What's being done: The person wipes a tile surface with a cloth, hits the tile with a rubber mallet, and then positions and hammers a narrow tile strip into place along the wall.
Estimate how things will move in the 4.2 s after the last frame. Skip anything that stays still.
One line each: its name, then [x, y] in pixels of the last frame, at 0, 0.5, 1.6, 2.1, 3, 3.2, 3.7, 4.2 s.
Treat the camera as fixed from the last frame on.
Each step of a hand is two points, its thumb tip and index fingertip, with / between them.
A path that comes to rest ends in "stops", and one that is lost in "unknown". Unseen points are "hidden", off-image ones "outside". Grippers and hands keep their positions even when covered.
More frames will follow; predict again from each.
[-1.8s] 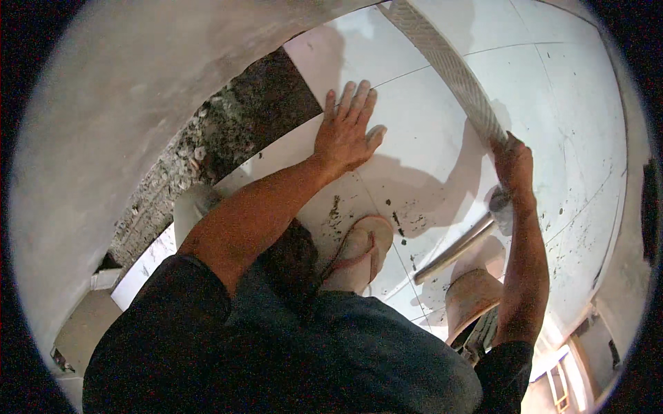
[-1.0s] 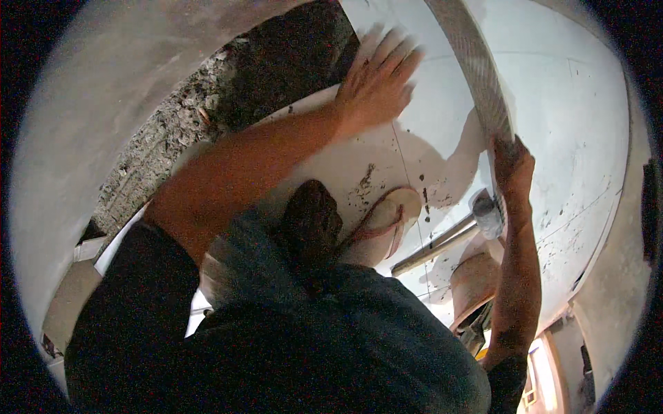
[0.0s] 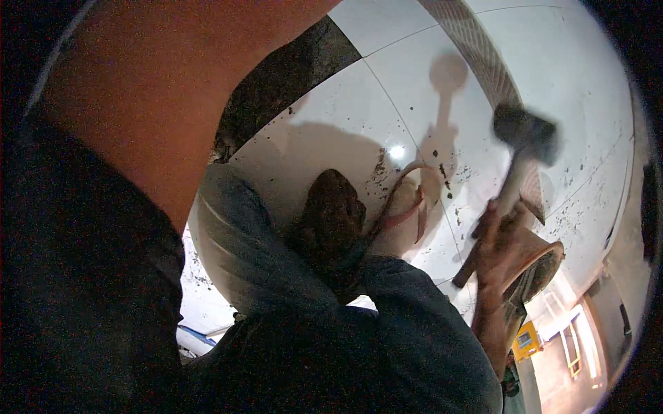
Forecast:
long narrow tile strip: [497, 85] [490, 71] [494, 80] [485, 67] [475, 51] [485, 61] [475, 53] [470, 55]
rubber mallet with wooden handle: [513, 181] [514, 87] [544, 82] [508, 65] [496, 50] [515, 53] [496, 50] [499, 40]
right hand: [492, 201]/[504, 201] [512, 106]/[521, 113] [520, 82]/[531, 93] [510, 73]/[517, 85] [496, 55]/[506, 63] [491, 56]/[501, 66] [499, 47]/[506, 65] [495, 52]/[500, 67]

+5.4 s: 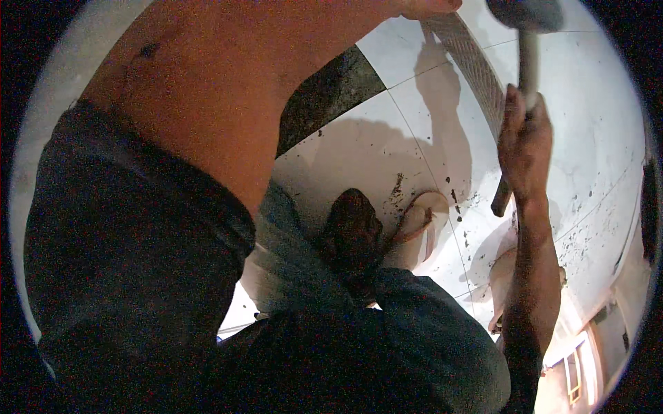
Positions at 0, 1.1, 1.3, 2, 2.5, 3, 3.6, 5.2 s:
long narrow tile strip: [492, 101] [492, 104] [488, 100] [486, 117] [477, 117] [480, 117] [476, 113] [475, 119]
rubber mallet with wooden handle: [528, 79] [574, 112] [529, 77] [540, 149] [533, 137] [504, 115] [490, 93] [566, 165]
left hand: [442, 13]/[441, 6] [439, 11]/[438, 2] [435, 6]/outside [414, 14]/[409, 9] [406, 18]/[411, 12] [421, 26]/[408, 19] [422, 25]/[408, 14] [408, 37]/[411, 18]
right hand: [513, 96]/[517, 111] [552, 119]/[543, 128] [516, 98]/[520, 108] [514, 161]/[527, 167] [509, 146]/[515, 160] [483, 127]/[495, 132] [475, 106]/[485, 112] [560, 172]/[565, 180]

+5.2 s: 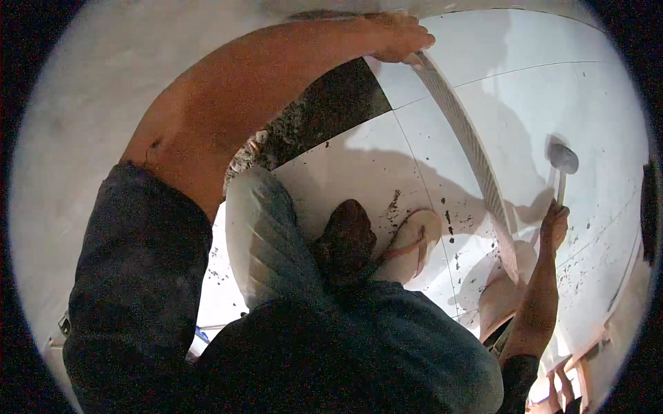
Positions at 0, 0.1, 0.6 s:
long narrow tile strip: [471, 143] [477, 148] [481, 116]
left hand: [415, 63]/[419, 46] [418, 67]/[421, 47] [409, 135]/[398, 97]
right hand: [554, 198]/[559, 207] [552, 194]/[561, 203] [509, 193]/[510, 187]

